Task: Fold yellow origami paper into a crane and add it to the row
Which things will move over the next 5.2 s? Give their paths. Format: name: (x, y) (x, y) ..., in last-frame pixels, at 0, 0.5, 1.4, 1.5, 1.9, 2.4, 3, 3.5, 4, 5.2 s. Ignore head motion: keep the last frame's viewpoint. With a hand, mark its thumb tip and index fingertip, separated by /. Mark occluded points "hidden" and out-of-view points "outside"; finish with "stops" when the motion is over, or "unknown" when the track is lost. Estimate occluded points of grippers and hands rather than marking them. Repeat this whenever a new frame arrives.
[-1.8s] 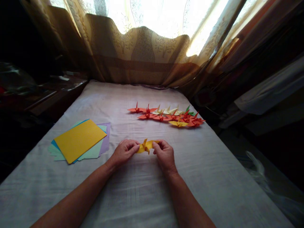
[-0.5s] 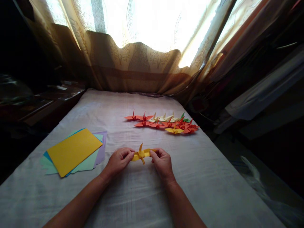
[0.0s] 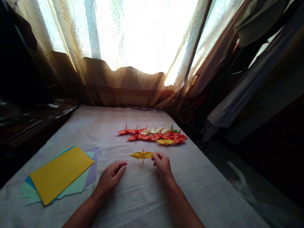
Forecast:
yellow origami crane: (143, 155) (153, 143) stops
yellow origami paper sheet: (62, 172) (62, 172) (62, 172) (62, 172) (62, 172) (62, 172) (65, 168) (63, 167) (81, 159) (128, 181)
left hand: (124, 167)/(127, 165) (124, 168)/(127, 167) (125, 170)/(128, 168) (125, 170)/(128, 169) (125, 170)/(128, 169) (124, 172)/(128, 168) (72, 182)/(68, 181) (70, 179)/(70, 182) (70, 170)/(74, 165) (128, 202)/(124, 199)
right hand: (153, 154)/(152, 157) (160, 143)/(160, 145) (154, 143)/(155, 143) (154, 143)/(155, 143) (156, 143)/(157, 144) (152, 158)/(153, 162) (152, 163)/(152, 165) (152, 164)/(152, 166) (153, 165)/(152, 168) (153, 170)/(149, 167)

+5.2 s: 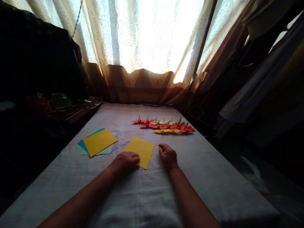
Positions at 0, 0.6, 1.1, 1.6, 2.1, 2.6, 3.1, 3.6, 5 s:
yellow origami paper sheet: (140, 151) (140, 151) (140, 151) (137, 146) (137, 144) (137, 142) (136, 141) (137, 141) (139, 141)
left hand: (140, 164)/(137, 164) (129, 155)/(132, 153) (132, 162)/(134, 160) (128, 156)/(130, 158) (127, 147)/(130, 141) (143, 165)/(144, 150) (142, 164)/(143, 150) (142, 163)/(143, 150) (141, 162)/(144, 152)
right hand: (160, 147)/(157, 146) (157, 151)/(156, 144) (155, 159)/(147, 149) (151, 158)/(146, 153) (148, 147)/(148, 151) (147, 145)/(146, 145) (146, 145)/(146, 148) (150, 143)/(149, 146) (150, 161)/(144, 151)

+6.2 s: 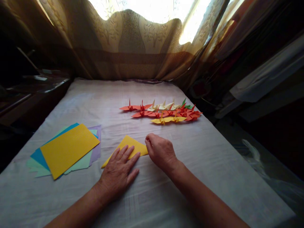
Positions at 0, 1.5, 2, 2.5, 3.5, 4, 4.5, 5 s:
yellow origami paper sheet: (132, 144) (128, 150) (128, 151) (133, 148) (128, 150) (134, 152) (134, 153) (124, 149)
left hand: (136, 168)/(139, 154) (112, 185)/(117, 164) (100, 189)/(105, 169) (106, 182)/(108, 169) (111, 163)/(110, 159) (111, 169)/(116, 169) (112, 166)/(117, 167) (110, 170)/(116, 162)
right hand: (147, 140)/(146, 141) (142, 139)/(140, 132) (142, 139)/(140, 132) (110, 174)/(110, 152) (146, 161)/(146, 144) (147, 159)/(147, 141) (149, 161)/(146, 149) (139, 157)/(135, 157)

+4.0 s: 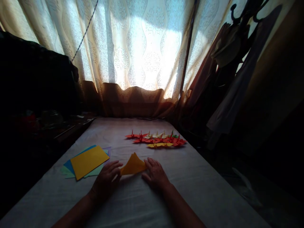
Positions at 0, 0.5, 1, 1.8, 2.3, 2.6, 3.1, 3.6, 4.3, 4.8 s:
yellow origami paper sheet: (134, 165) (134, 161) (128, 159) (134, 165) stops
left hand: (118, 173)/(121, 174) (120, 168)/(122, 172) (117, 173)/(122, 168) (122, 173)/(124, 175) (135, 176)/(138, 168) (138, 184)/(140, 170) stops
right hand: (144, 174)/(144, 160) (144, 172)/(142, 157) (137, 165)/(134, 167) (146, 168)/(144, 169) (145, 165)/(142, 162) (145, 167)/(143, 169) (144, 166)/(142, 169) (144, 166)/(142, 168) (151, 160)/(149, 162) (143, 170)/(145, 173)

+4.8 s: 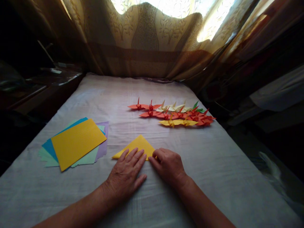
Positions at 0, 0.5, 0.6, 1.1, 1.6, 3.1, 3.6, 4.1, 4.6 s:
yellow origami paper sheet: (141, 146) (142, 147) (142, 147) (141, 150) (140, 150) (140, 153) (138, 147) (135, 144) (136, 144)
left hand: (145, 174)/(147, 157) (145, 174)/(149, 158) (145, 174)/(150, 160) (130, 178)/(136, 161) (111, 175)/(114, 160) (123, 153)/(126, 154) (121, 154)/(126, 149) (145, 174)/(150, 155) (146, 177)/(149, 153)
right hand: (152, 157)/(155, 160) (162, 159)/(167, 161) (162, 159)/(167, 161) (162, 159)/(167, 162) (162, 159)/(166, 162) (158, 156)/(153, 157) (156, 149)/(154, 153) (152, 144)/(153, 147) (153, 144)/(150, 141)

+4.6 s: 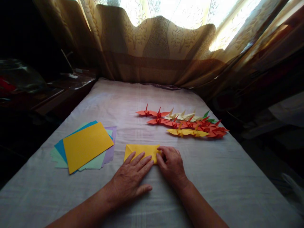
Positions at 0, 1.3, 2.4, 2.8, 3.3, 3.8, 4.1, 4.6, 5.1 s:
left hand: (151, 190)/(156, 163) (151, 187)/(154, 162) (151, 185)/(155, 164) (145, 188)/(150, 165) (121, 189)/(128, 166) (134, 150)/(133, 140) (135, 152)/(133, 143) (131, 150)/(132, 150) (135, 151)/(128, 154)
right hand: (160, 153)/(157, 150) (156, 157)/(158, 156) (154, 176)/(151, 158) (157, 180)/(152, 160) (157, 178)/(153, 160) (153, 153)/(149, 148) (156, 150)/(153, 145) (156, 150)/(153, 141) (153, 155)/(146, 145)

